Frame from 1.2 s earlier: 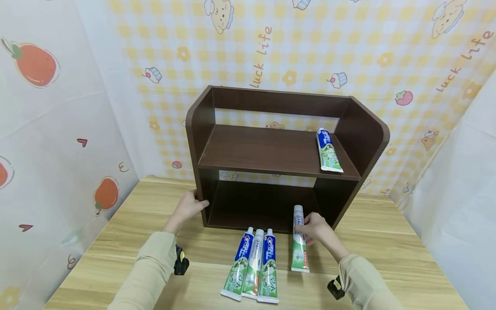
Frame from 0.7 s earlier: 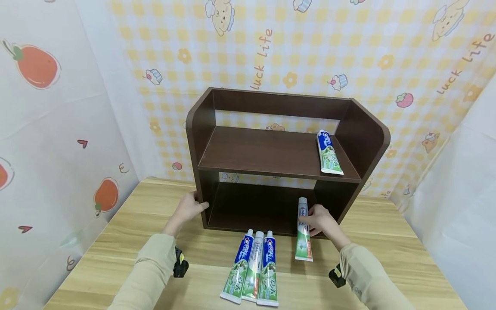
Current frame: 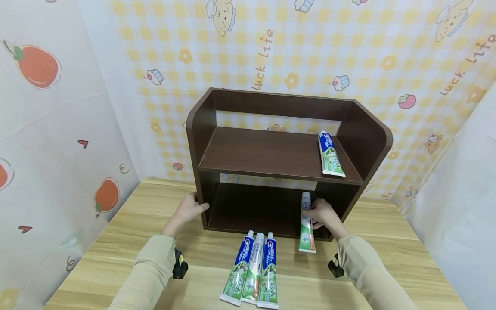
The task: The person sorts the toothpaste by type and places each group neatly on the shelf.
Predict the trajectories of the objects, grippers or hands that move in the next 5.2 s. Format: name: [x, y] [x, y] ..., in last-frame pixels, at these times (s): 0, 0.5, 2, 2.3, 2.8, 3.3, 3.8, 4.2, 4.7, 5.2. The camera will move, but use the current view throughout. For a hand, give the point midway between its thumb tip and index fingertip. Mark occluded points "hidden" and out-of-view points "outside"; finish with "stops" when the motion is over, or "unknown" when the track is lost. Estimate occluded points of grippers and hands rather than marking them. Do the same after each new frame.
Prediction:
right hand: [305, 215] [306, 210] [306, 207] [306, 208] [304, 211] [306, 210] [303, 215] [304, 213] [301, 219] [295, 226]

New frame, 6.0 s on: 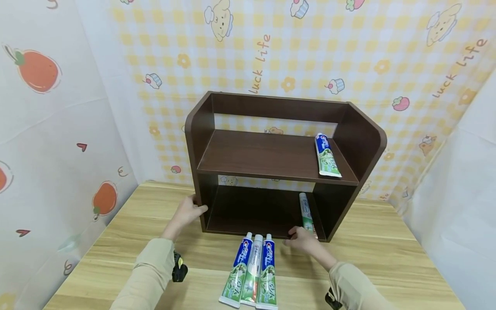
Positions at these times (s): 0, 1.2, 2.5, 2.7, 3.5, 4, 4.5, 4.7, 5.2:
blue and green toothpaste tube: [267, 273] [267, 273] [267, 272] [268, 272] [269, 272] [275, 271] [278, 268] [279, 267] [281, 262]
right hand: [285, 241] [273, 257] [263, 262] [264, 262] [264, 266] [270, 265] [273, 259] [273, 257] [274, 251]

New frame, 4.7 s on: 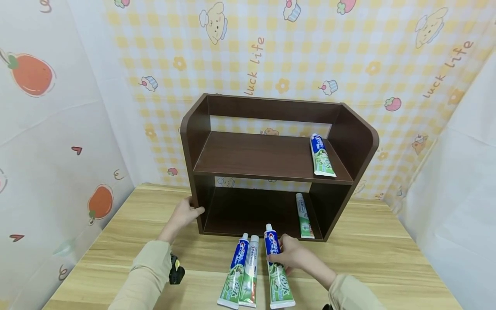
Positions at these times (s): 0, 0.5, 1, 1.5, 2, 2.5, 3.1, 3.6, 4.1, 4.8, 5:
blue and green toothpaste tube: [276, 267] [278, 262] [281, 257] [281, 254] [282, 249] [284, 245] [285, 235] [284, 225] [284, 203] [282, 181] [282, 175]
right hand: [270, 257] [271, 251] [273, 246] [274, 242] [275, 237] [277, 232] [278, 221] [278, 209] [279, 188] [278, 169] [278, 163]

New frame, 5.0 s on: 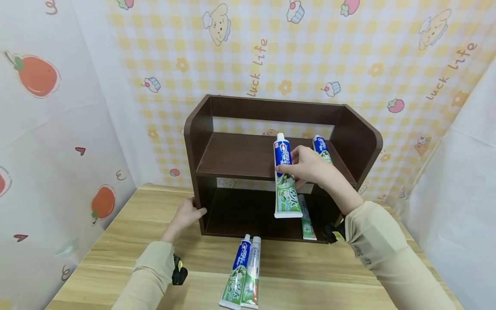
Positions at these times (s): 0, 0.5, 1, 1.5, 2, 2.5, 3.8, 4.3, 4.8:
blue and green toothpaste tube: [285, 177] [286, 163] [283, 152] [281, 148] [281, 152] stops
right hand: [281, 165] [282, 152] [280, 143] [277, 141] [277, 145] [278, 146] [282, 153] [280, 167] [273, 189]

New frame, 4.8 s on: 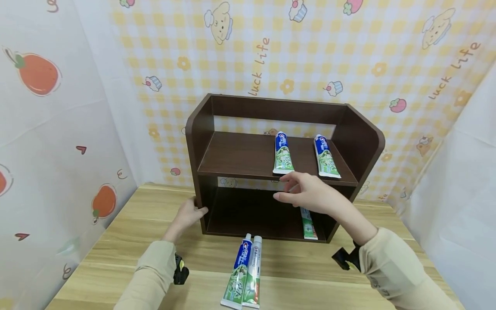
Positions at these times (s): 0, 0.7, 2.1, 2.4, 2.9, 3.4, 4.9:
silver and green toothpaste tube: [254, 272] [254, 272] [254, 272] [254, 272] [254, 271] [254, 271] [276, 229]
right hand: [275, 189] [266, 216] [255, 259] [254, 261] [250, 261] [250, 260] [275, 220]

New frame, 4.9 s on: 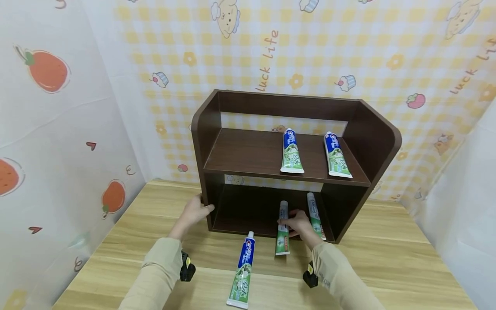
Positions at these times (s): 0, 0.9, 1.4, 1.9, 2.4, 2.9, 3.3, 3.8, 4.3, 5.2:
silver and green toothpaste tube: [283, 228] [282, 218] [282, 214] stops
right hand: [282, 219] [282, 210] [281, 205] [281, 206] [282, 208] [283, 211] [277, 218] [263, 236] [249, 254] [239, 262]

